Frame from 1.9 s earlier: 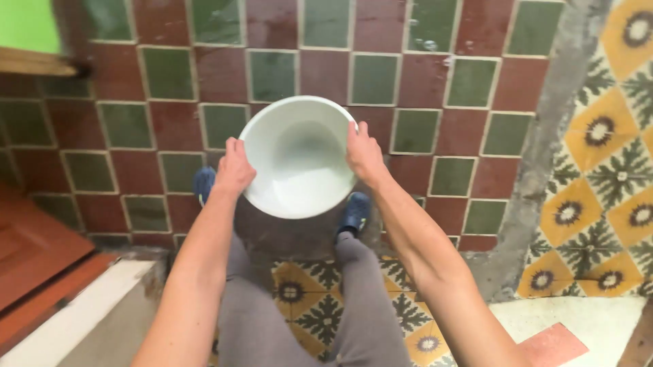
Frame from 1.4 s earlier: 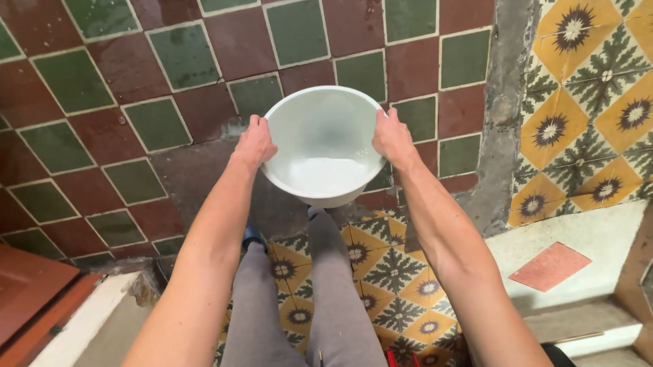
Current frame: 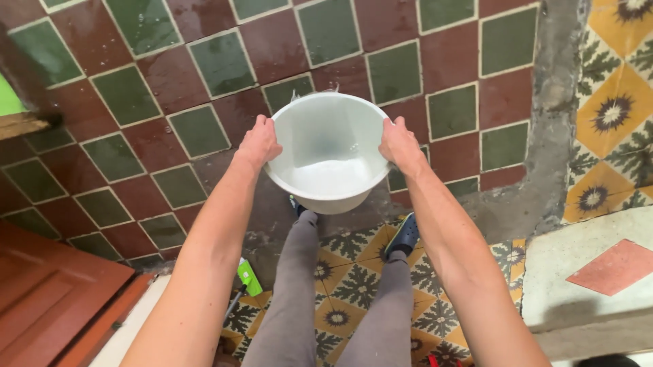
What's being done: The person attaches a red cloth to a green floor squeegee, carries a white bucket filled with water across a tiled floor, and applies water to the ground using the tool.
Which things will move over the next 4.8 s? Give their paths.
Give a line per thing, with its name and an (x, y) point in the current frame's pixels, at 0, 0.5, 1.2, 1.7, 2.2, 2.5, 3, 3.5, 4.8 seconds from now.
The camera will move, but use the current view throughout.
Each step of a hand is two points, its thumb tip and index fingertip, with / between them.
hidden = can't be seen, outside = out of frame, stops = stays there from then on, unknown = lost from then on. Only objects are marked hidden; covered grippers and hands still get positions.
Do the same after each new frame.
white plastic bucket: (329, 150) (431, 182) (488, 277) outside outside outside outside outside (472, 354)
left hand: (269, 149)/(269, 131) (377, 174)/(376, 156) (431, 257)/(447, 231) (462, 352)/(488, 341) outside outside outside outside (440, 332)/(443, 322)
right hand: (389, 145)/(387, 130) (490, 187)/(488, 167) (541, 307)/(554, 278) outside outside outside outside outside outside/(504, 363)

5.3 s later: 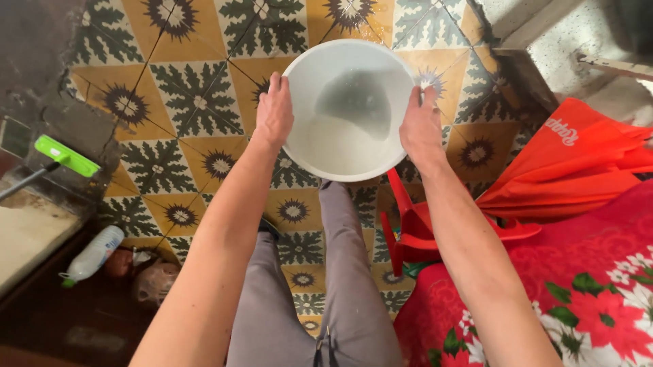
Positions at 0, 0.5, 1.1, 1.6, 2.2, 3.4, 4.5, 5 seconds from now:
white plastic bucket: (349, 110) (263, 133) (194, 157) (204, 193) (229, 261) (232, 260) (252, 241) (260, 224)
left hand: (277, 113)/(283, 82) (207, 145)/(207, 132) (144, 165)/(145, 153) (167, 201)/(164, 189) (207, 276)/(202, 267) (217, 275)/(212, 265) (224, 249)/(220, 239) (219, 231)/(217, 220)
right hand: (415, 122)/(418, 92) (319, 117)/(311, 96) (230, 137)/(230, 125) (227, 177)/(224, 168) (239, 242)/(236, 233) (236, 244)/(232, 234) (263, 221)/(269, 214) (297, 211)/(297, 198)

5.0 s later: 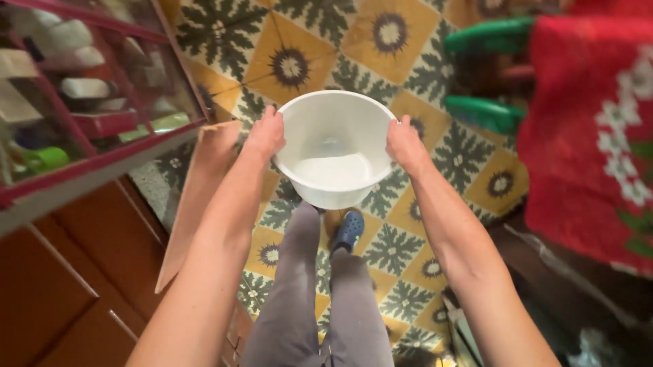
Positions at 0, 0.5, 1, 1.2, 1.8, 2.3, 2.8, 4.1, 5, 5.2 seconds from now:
white plastic bucket: (335, 147) (355, 161) (366, 197) (380, 212) (417, 243) (439, 263) (410, 265) (321, 324) (448, 342) (443, 324)
left hand: (276, 136)/(277, 125) (298, 151)/(304, 133) (308, 177)/(324, 148) (324, 189)/(340, 164) (382, 226)/(380, 214) (404, 250)/(399, 237) (371, 256)/(362, 244) (284, 323)/(278, 310) (414, 341)/(420, 328) (446, 358)/(441, 335)
right hand: (394, 142)/(396, 131) (410, 174)/(411, 152) (414, 238)/(425, 208) (426, 248)/(434, 222) (461, 247)/(461, 238) (479, 266)/(476, 255) (452, 263)/(451, 253) (359, 315)/(358, 304) (485, 353)/(494, 332) (496, 351)/(510, 324)

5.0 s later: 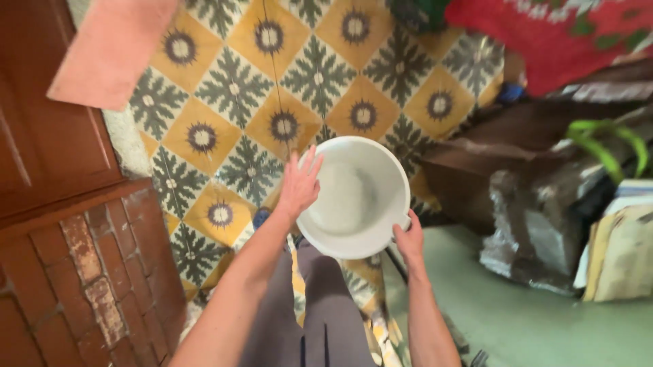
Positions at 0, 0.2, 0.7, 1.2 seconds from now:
white plastic bucket: (353, 197) (341, 133) outside hidden
left hand: (314, 181)/(321, 156) (329, 142)/(327, 107) outside unknown
right hand: (394, 224)/(408, 210) (391, 169)/(411, 144) outside unknown

